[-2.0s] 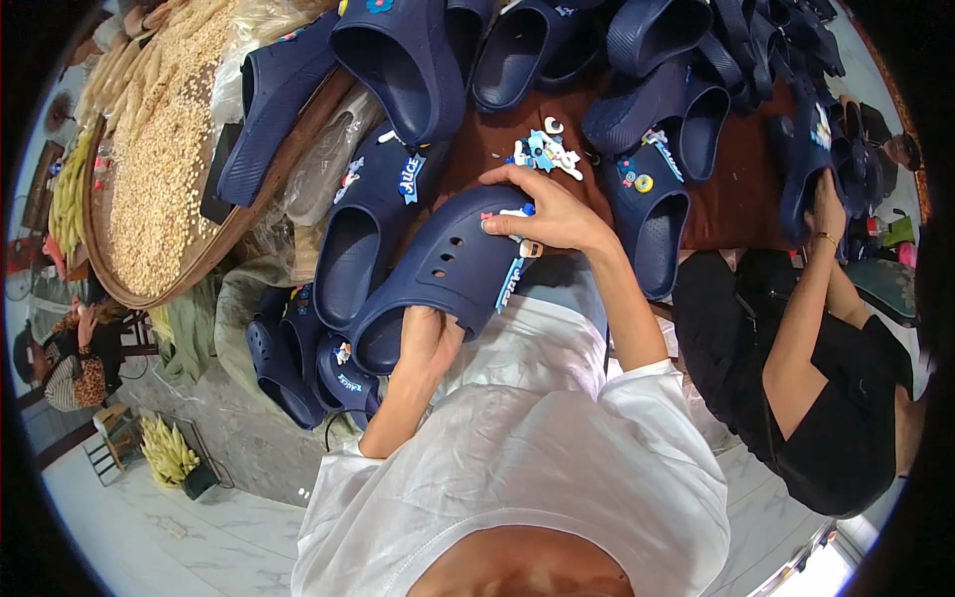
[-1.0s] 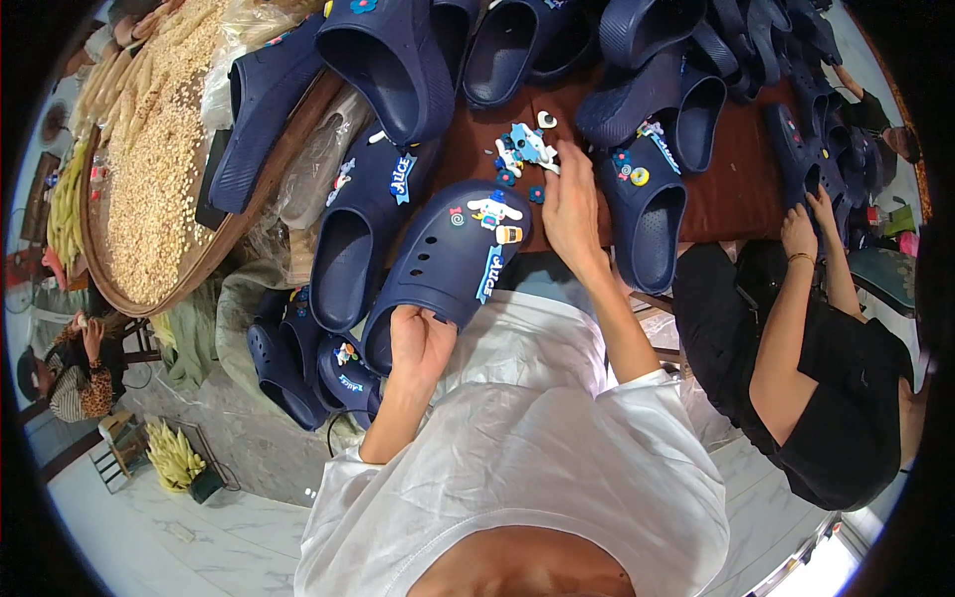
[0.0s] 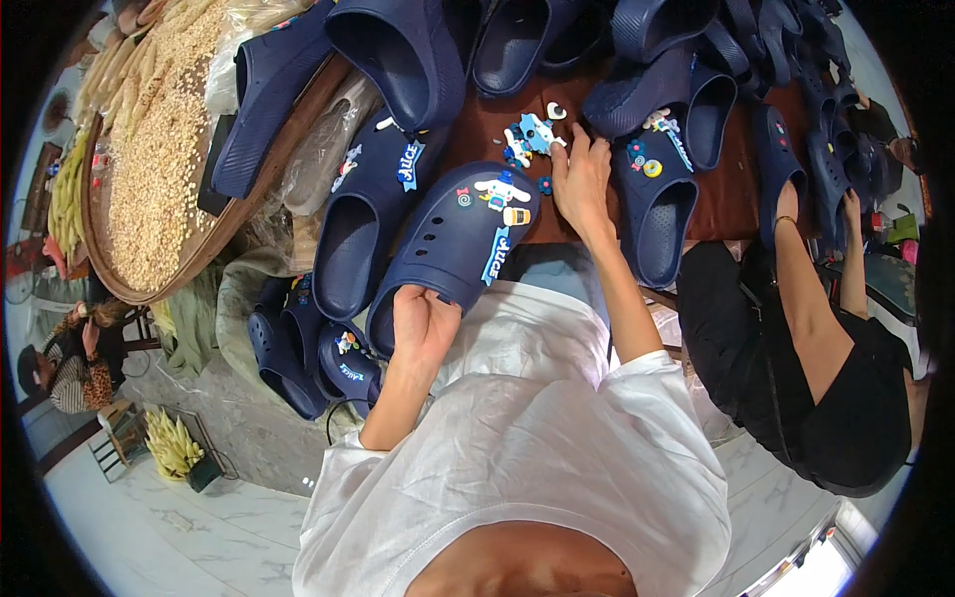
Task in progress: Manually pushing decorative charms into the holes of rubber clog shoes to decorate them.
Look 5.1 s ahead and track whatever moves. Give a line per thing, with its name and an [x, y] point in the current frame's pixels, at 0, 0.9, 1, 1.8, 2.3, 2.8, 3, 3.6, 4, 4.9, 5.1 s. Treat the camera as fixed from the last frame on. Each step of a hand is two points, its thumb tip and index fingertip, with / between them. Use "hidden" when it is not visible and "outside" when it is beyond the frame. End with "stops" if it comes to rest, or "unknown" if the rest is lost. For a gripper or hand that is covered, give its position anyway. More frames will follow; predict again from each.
navy clog with cartoon and cup charms: [451, 250] [451, 242] [451, 245] [462, 252] [456, 274] [464, 270] [465, 271] [466, 254] [467, 254] [476, 247] [481, 244]
blue Alice banner charm: [536, 134] [536, 134] [536, 134] [489, 167] [469, 182] [520, 133] stops
white puppy charm with blue hat: hidden hidden hidden [494, 150] [494, 150] [494, 150] [500, 157] [460, 225] [443, 259] [459, 249] [459, 245]
right hand: [559, 149]/[579, 128] [571, 155]/[561, 138] [567, 148]/[561, 134] [515, 180]/[509, 163] [505, 185]/[492, 171] [540, 151]/[519, 136] [533, 161]/[504, 148] [506, 208]/[494, 189] [473, 251]/[474, 230] [521, 232]/[517, 218] [558, 221]/[557, 210]

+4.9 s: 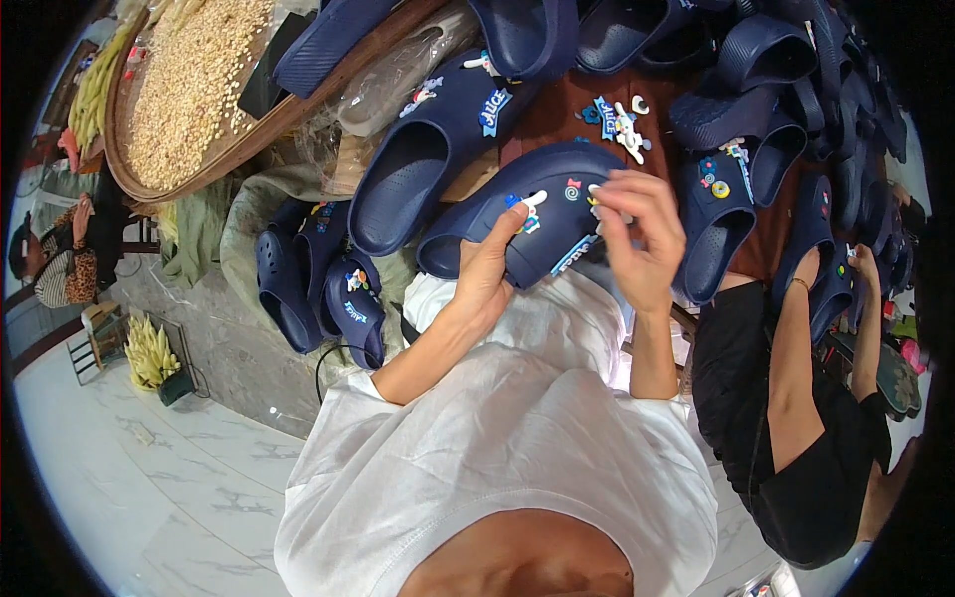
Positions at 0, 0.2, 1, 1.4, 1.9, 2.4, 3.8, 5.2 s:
navy clog with cartoon and cup charms: [522, 213] [529, 212] [536, 228] [520, 220] [445, 109] [417, 67] stops
navy rubber clog: [282, 291] [282, 291] [282, 291] [282, 291] [282, 291] [282, 291] [287, 285] [519, 234]
white puppy charm with blue hat: [527, 209] [527, 206] [497, 245] [510, 239] [371, 95] [371, 32] [385, 26] [385, 26]
left hand: [526, 206]/[522, 198] [523, 201]/[522, 192] [514, 235]/[525, 202] [563, 307]/[551, 223] [392, 152]/[418, 95] [400, 50]/[410, 60] [267, 272]/[279, 280] [506, 257]/[512, 232]
right hand: [597, 210]/[600, 195] [632, 211]/[635, 200] [628, 190]/[640, 150] [651, 173]/[651, 128] [639, 178]/[624, 167] [605, 173]/[598, 163] [592, 188]/[588, 177] [625, 137]/[633, 126]

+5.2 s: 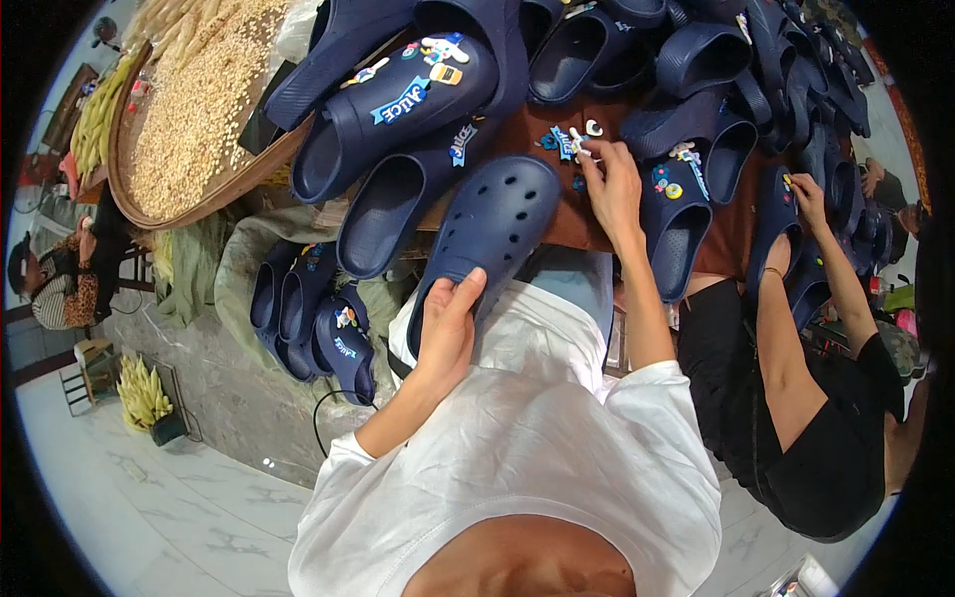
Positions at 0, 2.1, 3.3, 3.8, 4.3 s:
blue Alice banner charm: [564, 143] [538, 185] hidden hidden hidden
blue flower charm: hidden hidden [558, 152] [540, 194] [542, 208]
right hand: [581, 159]/[587, 148] [544, 191]/[543, 148] [559, 156]/[564, 142] [542, 211]/[547, 200] [545, 214]/[546, 198]

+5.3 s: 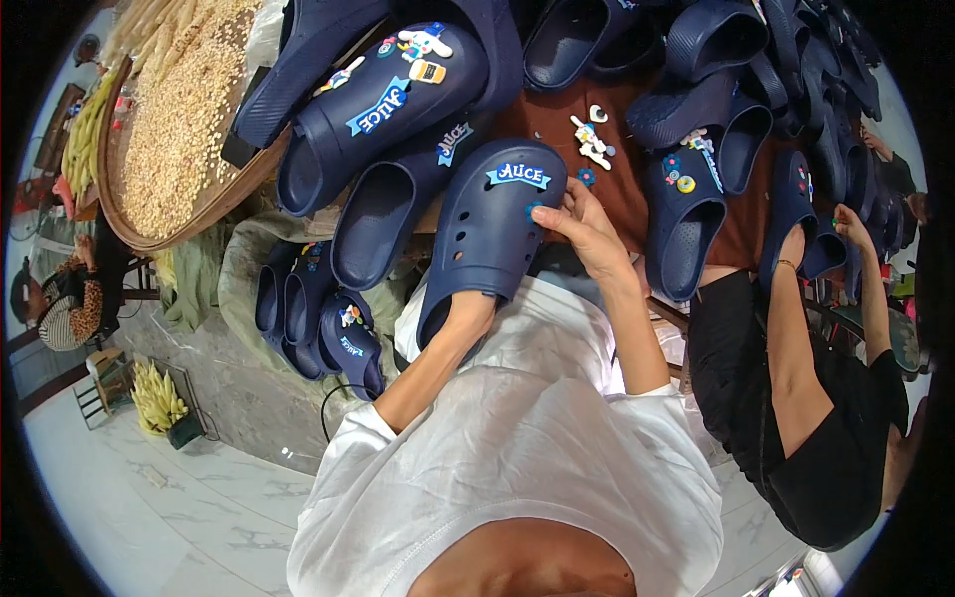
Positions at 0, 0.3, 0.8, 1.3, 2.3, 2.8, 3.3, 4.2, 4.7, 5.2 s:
blue Alice banner charm: [518, 175] [506, 172] [499, 171] [515, 155] [525, 148] stops
blue flower charm: [533, 210] [523, 212] [517, 214] [533, 191] [545, 182] stops
red and white heart charm: [598, 113] [598, 113] [598, 113] [598, 113] [598, 113] [598, 113] [598, 113] [597, 113] [580, 154] [558, 206]
white long-eared puppy charm: [586, 134] [586, 134] [586, 127] [593, 130] [595, 147] [594, 147] [605, 143] [597, 158] stops
left hand: [492, 247]/[484, 225] [479, 275]/[470, 242] [465, 287]/[463, 247] [498, 260]/[502, 232] [517, 235]/[524, 218] [522, 239]/[523, 220] stops
right hand: [536, 213]/[546, 175] [560, 191]/[560, 166] [546, 159]/[535, 128] [594, 164]/[590, 146] [616, 179]/[616, 167] [615, 158]/[614, 144] [613, 157]/[614, 140] [602, 141]/[605, 115] [591, 120]/[592, 109] [572, 196]/[557, 188]

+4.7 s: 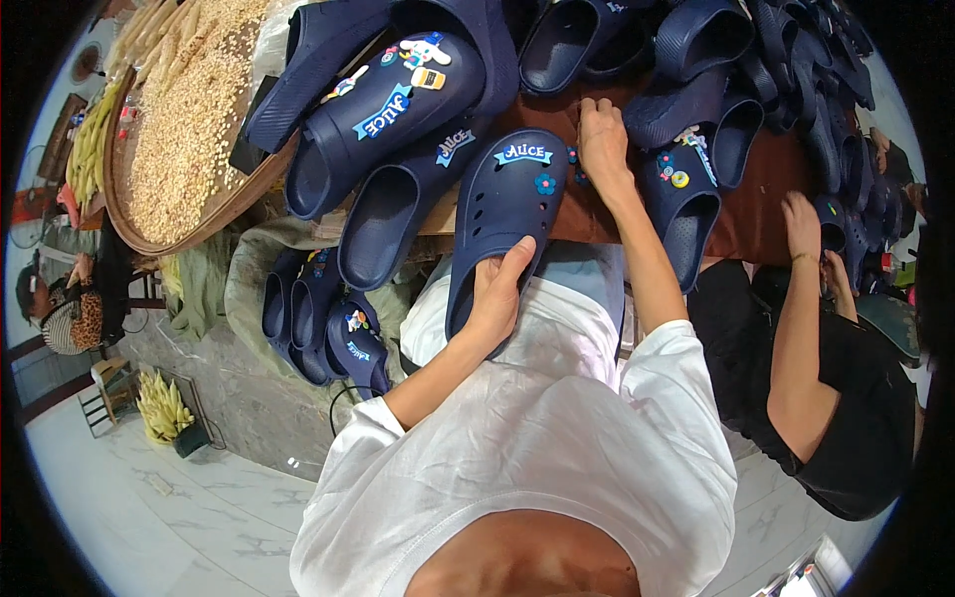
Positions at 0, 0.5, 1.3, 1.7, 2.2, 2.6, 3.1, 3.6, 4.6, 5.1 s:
red and white heart charm: [576, 154] [555, 205] [547, 213] [543, 212] [539, 209] [535, 208] [535, 211] stops
small pale blue round charm: hidden hidden [610, 186] [610, 186] [610, 186] [610, 186] [576, 210] [536, 238] [522, 241] [531, 235]
left hand: [525, 240]/[518, 215] [524, 242]/[522, 217] [530, 257]/[527, 228] [536, 260]/[536, 238] [508, 245]/[525, 231] [516, 251]/[517, 220] [510, 253]/[517, 226] [513, 254]/[519, 229] [525, 250]/[513, 226] [526, 244]/[517, 225]
right hand: [586, 122]/[587, 112] [568, 195]/[554, 187] [560, 207]/[556, 199] [556, 207]/[557, 205] [553, 221]/[558, 207] [594, 206]/[594, 193] [597, 196]/[602, 186] [542, 240]/[537, 229] stops

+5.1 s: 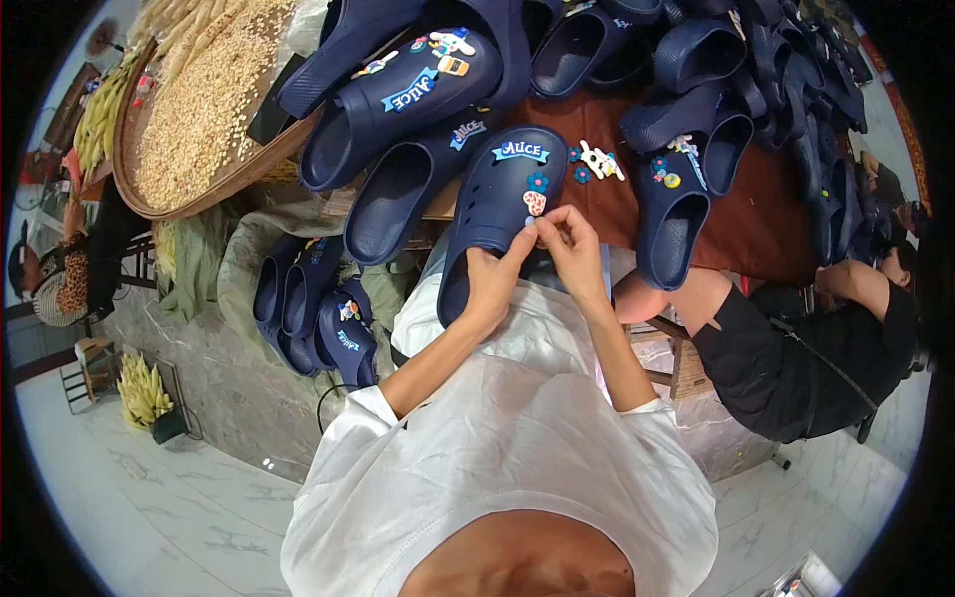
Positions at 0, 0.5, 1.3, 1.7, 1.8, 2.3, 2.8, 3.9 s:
blue Alice banner charm: [521, 151] [532, 143] [519, 155] [537, 165] [542, 169] hidden hidden [544, 166]
blue flower charm: [537, 182] [548, 171] [537, 186] [548, 200] [550, 202] [560, 209] hidden [551, 202]
red and white heart charm: [534, 201] [547, 190] [534, 207] [541, 219] [544, 221] [550, 227] hidden [543, 220]
small pale blue round charm: [530, 221] [546, 208] [532, 224] [537, 236] [538, 236] [540, 242] hidden [534, 236]
white long-eared puppy charm: [594, 158] [594, 158] [586, 154] [584, 154] [583, 153] [553, 171] [506, 212] [483, 198]
left hand: [525, 229]/[517, 214] [508, 211]/[530, 213] [467, 217]/[482, 203] [483, 228]/[484, 211] [490, 227]/[490, 210] [507, 226]/[503, 208] [508, 218]/[512, 203] [474, 195]/[494, 197]
right hand: [535, 224]/[538, 224] [562, 212]/[567, 195] [605, 167]/[601, 156] [597, 165]/[596, 147] [594, 165]/[593, 148] [571, 165]/[558, 160] [520, 202]/[514, 190] [600, 188]/[605, 171]

